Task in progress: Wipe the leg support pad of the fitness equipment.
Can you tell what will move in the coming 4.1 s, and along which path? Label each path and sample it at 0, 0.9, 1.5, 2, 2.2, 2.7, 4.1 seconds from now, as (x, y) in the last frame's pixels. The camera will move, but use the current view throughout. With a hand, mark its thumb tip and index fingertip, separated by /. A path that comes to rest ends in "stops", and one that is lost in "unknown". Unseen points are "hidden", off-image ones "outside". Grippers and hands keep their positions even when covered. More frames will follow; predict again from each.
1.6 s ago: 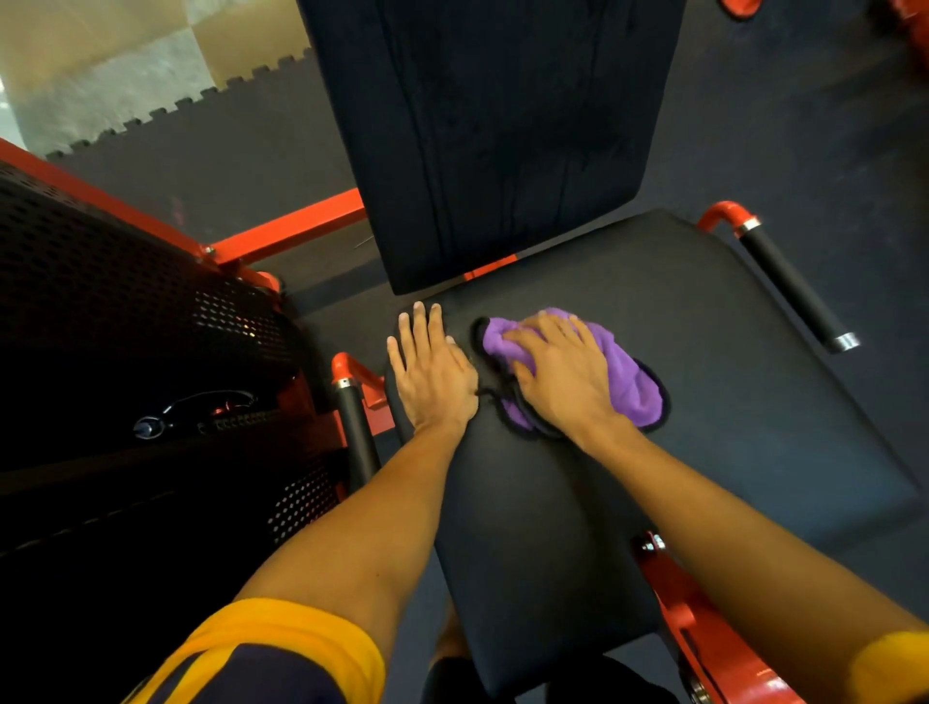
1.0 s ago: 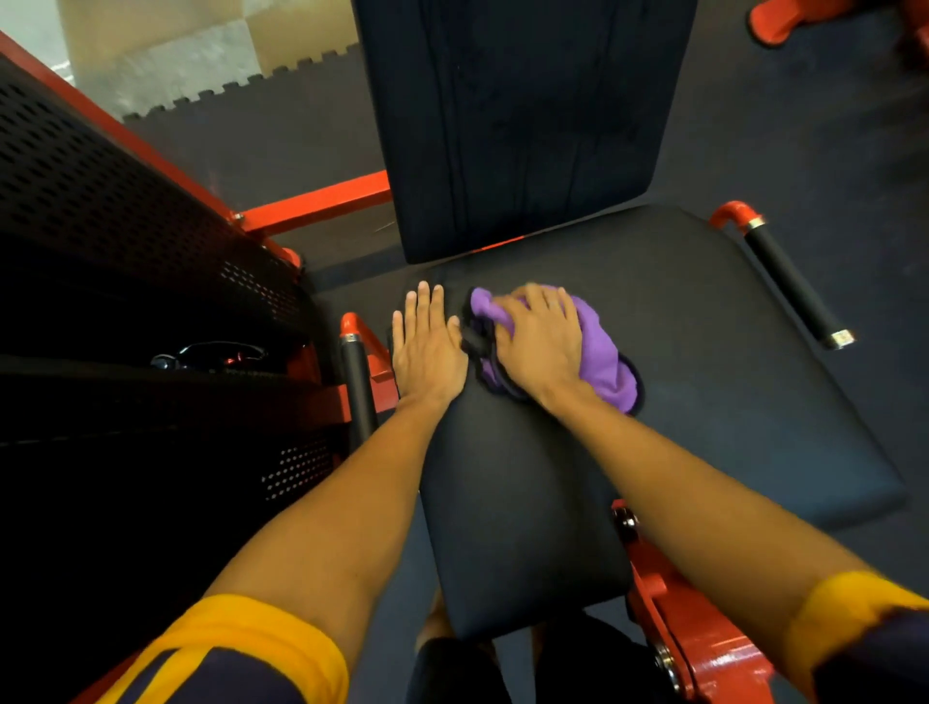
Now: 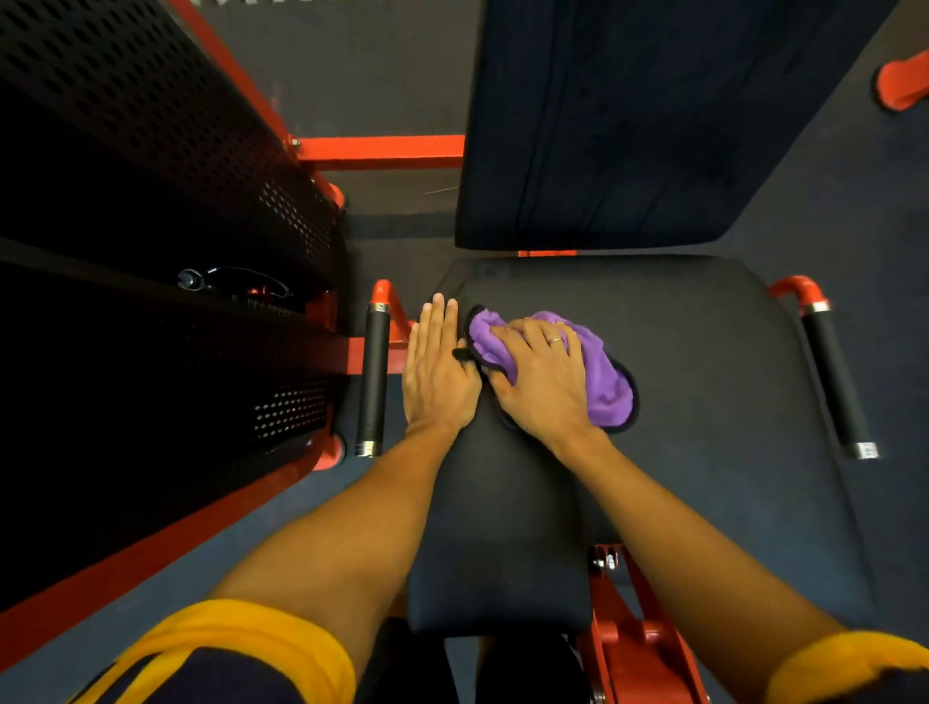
purple and dark cleaning cloth: (556, 370) (511, 280) (486, 264) (506, 279) (539, 318) (542, 345) (484, 322)
left hand: (461, 344)/(443, 302) (457, 341)/(440, 303) (456, 342)/(442, 304) (456, 342)/(441, 309) (457, 341)/(441, 309) (456, 341)/(433, 298) (439, 398)/(406, 380)
right hand: (494, 367)/(501, 333) (444, 278)/(458, 259) (422, 285)/(432, 269) (441, 292)/(445, 251) (477, 334)/(489, 282) (486, 352)/(490, 307) (408, 333)/(419, 317)

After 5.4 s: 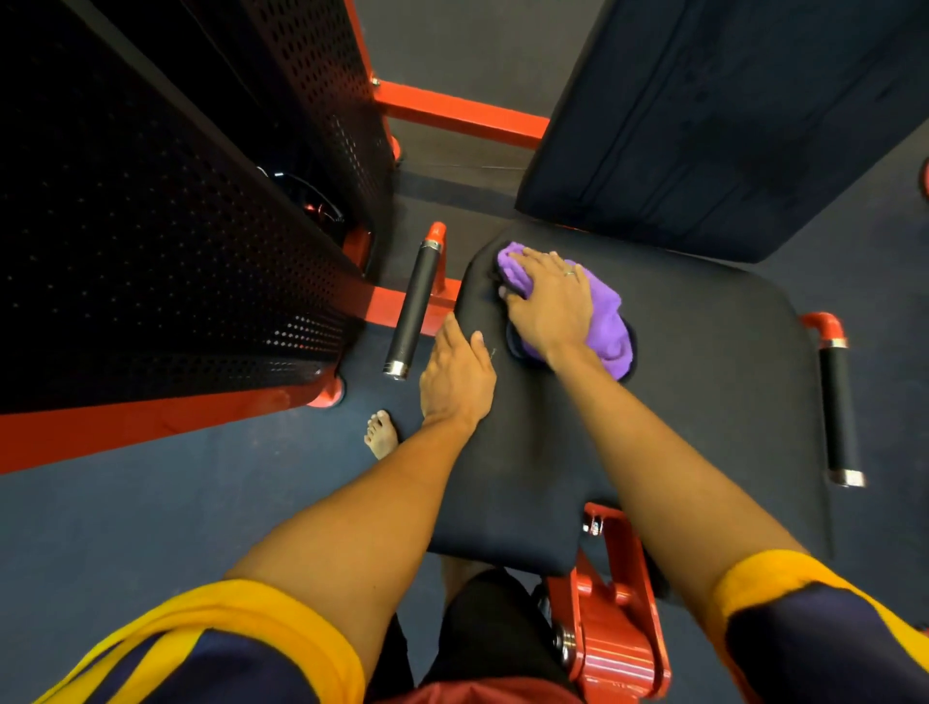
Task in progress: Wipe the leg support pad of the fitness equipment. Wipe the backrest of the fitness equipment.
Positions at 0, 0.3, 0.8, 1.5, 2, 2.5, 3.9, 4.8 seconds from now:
purple and dark cleaning cloth: (569, 312) (578, 347) (548, 356) (511, 371) (497, 413) (496, 448) (343, 445) (588, 318)
left hand: (474, 336)/(445, 317) (463, 348)/(441, 334) (442, 393)/(432, 387) (422, 457)/(420, 450) (411, 492)/(413, 475) (357, 512)/(375, 491) (317, 396)/(297, 409) (619, 211)/(633, 95)
right hand: (504, 295)/(516, 262) (517, 343)/(522, 302) (469, 357)/(480, 317) (427, 391)/(442, 357) (415, 436)/(433, 405) (410, 460)/(427, 429) (381, 370)/(380, 380) (737, 235)/(734, 86)

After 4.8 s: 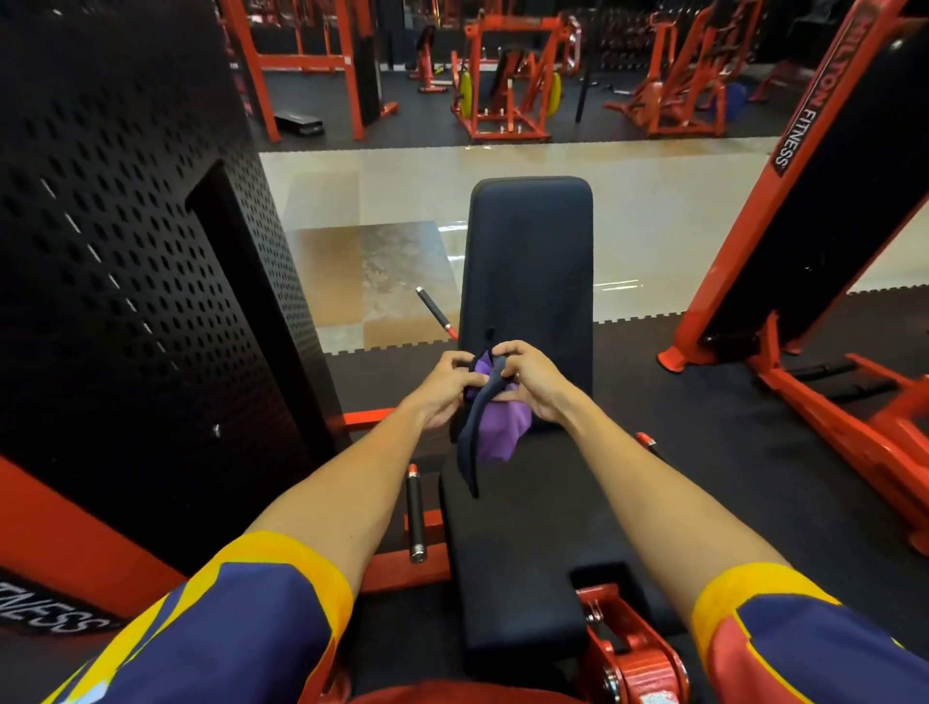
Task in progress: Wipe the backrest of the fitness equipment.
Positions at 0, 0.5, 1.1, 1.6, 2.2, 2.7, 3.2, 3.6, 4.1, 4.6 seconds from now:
purple and dark cleaning cloth: (492, 417) (514, 405) (511, 358) (496, 376) (511, 360) (513, 369) (521, 356) (511, 323) (511, 242) (526, 207)
left hand: (485, 387)/(476, 365) (512, 346)/(519, 338) (457, 291)/(453, 302) (499, 324)/(498, 299) (507, 325)/(497, 313) (505, 314)/(475, 293) (480, 303)/(501, 279) (466, 293)/(485, 283) (483, 205)/(488, 199) (497, 177)/(511, 176)
right hand: (508, 379)/(491, 357) (524, 371)/(525, 356) (571, 292)/(572, 308) (536, 316)/(511, 295) (547, 272)/(546, 272) (543, 297)/(535, 303) (537, 309)/(550, 280) (542, 297)/(538, 272) (545, 202)/(539, 195) (483, 188)/(515, 169)

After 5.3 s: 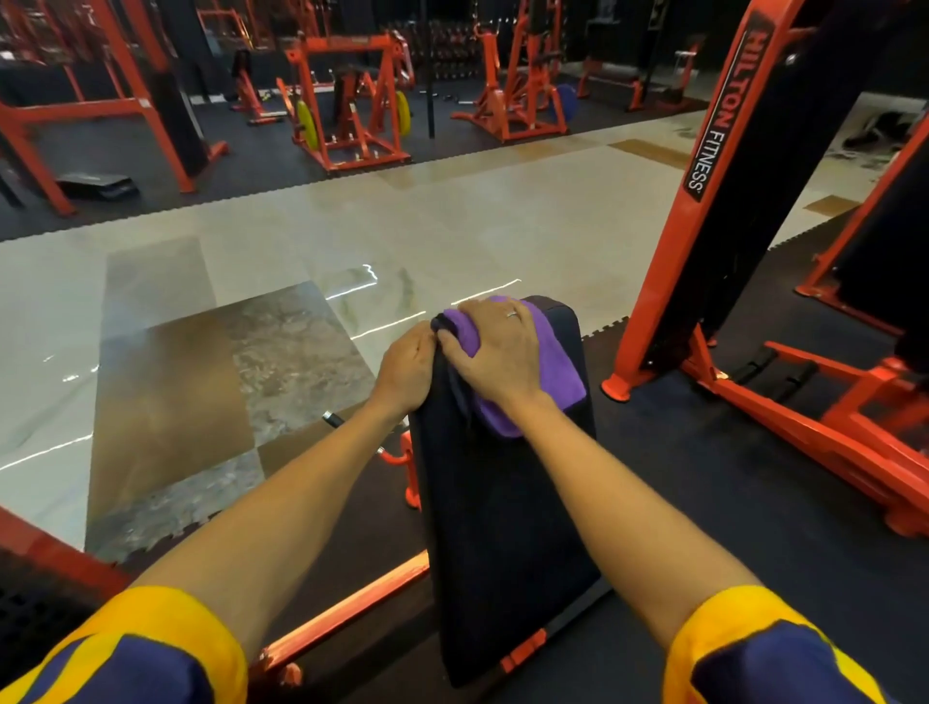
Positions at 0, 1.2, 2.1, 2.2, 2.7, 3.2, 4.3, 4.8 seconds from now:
purple and dark cleaning cloth: (512, 366) (563, 399) (546, 382) (555, 392) (532, 423) (515, 428) (550, 427) (559, 436)
left hand: (429, 330)/(447, 338) (491, 327)/(511, 300) (499, 322)/(516, 303) (492, 325)/(514, 301) (472, 331)/(495, 306) (455, 340)/(472, 320) (455, 336)/(472, 319) (469, 346)/(492, 320)
right hand: (445, 326)/(460, 312) (555, 350)/(585, 344) (504, 351)/(553, 325) (530, 352)/(572, 330) (497, 397)/(536, 365) (473, 413)/(506, 373) (539, 388)/(583, 377) (557, 397)/(597, 391)

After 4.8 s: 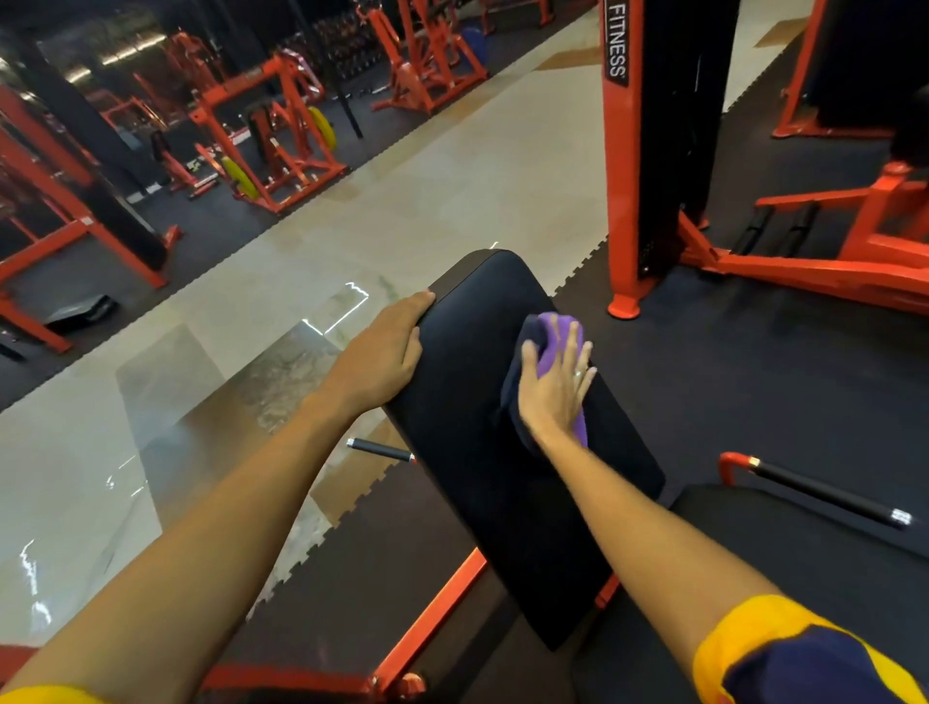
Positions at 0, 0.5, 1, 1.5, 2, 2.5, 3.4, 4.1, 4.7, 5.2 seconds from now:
purple and dark cleaning cloth: (549, 382) (568, 364) (577, 382) (565, 429) (551, 461) (540, 494) (498, 523) (533, 487) (563, 457) (587, 439)
left hand: (415, 330)/(429, 296) (479, 333)/(482, 278) (480, 331)/(485, 275) (488, 346)/(506, 300) (497, 396)/(527, 357) (502, 397)/(528, 357) (501, 400)/(531, 363) (502, 398)/(531, 362) (521, 387)/(543, 352) (547, 387)/(567, 343)
right hand: (531, 344)/(571, 323) (562, 324)/(582, 319) (587, 330)/(596, 345) (565, 391)/(601, 400) (550, 425)/(589, 433) (530, 454)/(572, 449) (458, 530)/(443, 497) (508, 457)/(542, 427) (565, 416)/(595, 410) (588, 399)/(618, 399)

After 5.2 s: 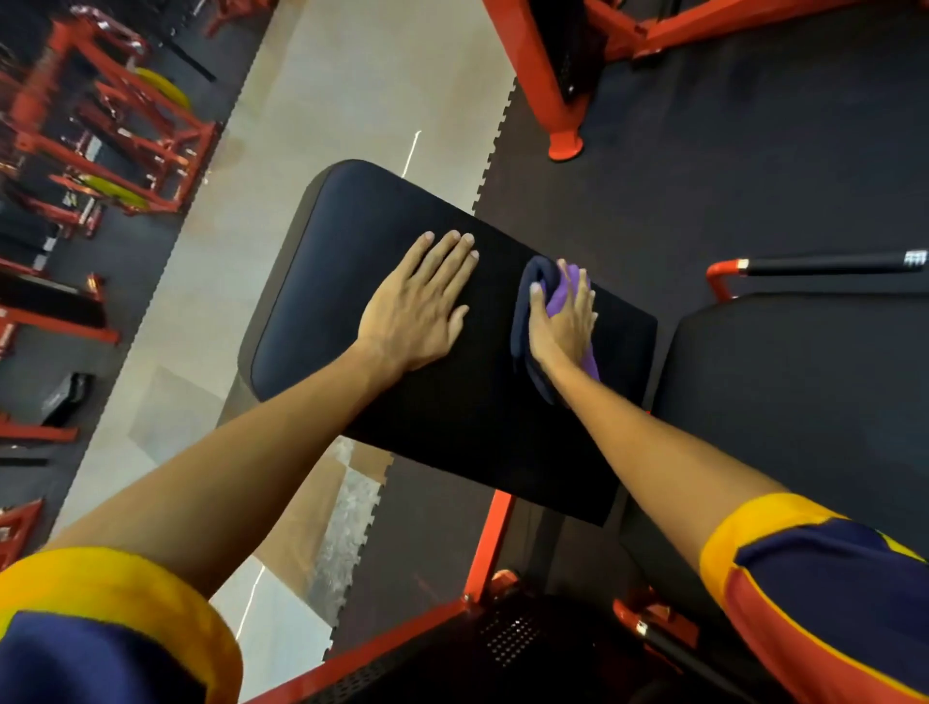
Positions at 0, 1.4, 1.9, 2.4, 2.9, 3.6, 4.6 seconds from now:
purple and dark cleaning cloth: (553, 328) (546, 428) (526, 461) (505, 455) (505, 458) (562, 378) (587, 356)
left hand: (474, 304)/(476, 242) (471, 337)/(483, 286) (483, 369)/(491, 312) (484, 369)/(491, 313) (484, 368)/(492, 312) (484, 367)/(491, 310) (528, 287)/(527, 233)
right hand: (536, 287)/(571, 269) (516, 401)/(553, 369) (494, 439)/(525, 404) (452, 466)/(480, 409) (462, 481)/(463, 422) (534, 339)/(575, 318) (583, 314)/(614, 309)

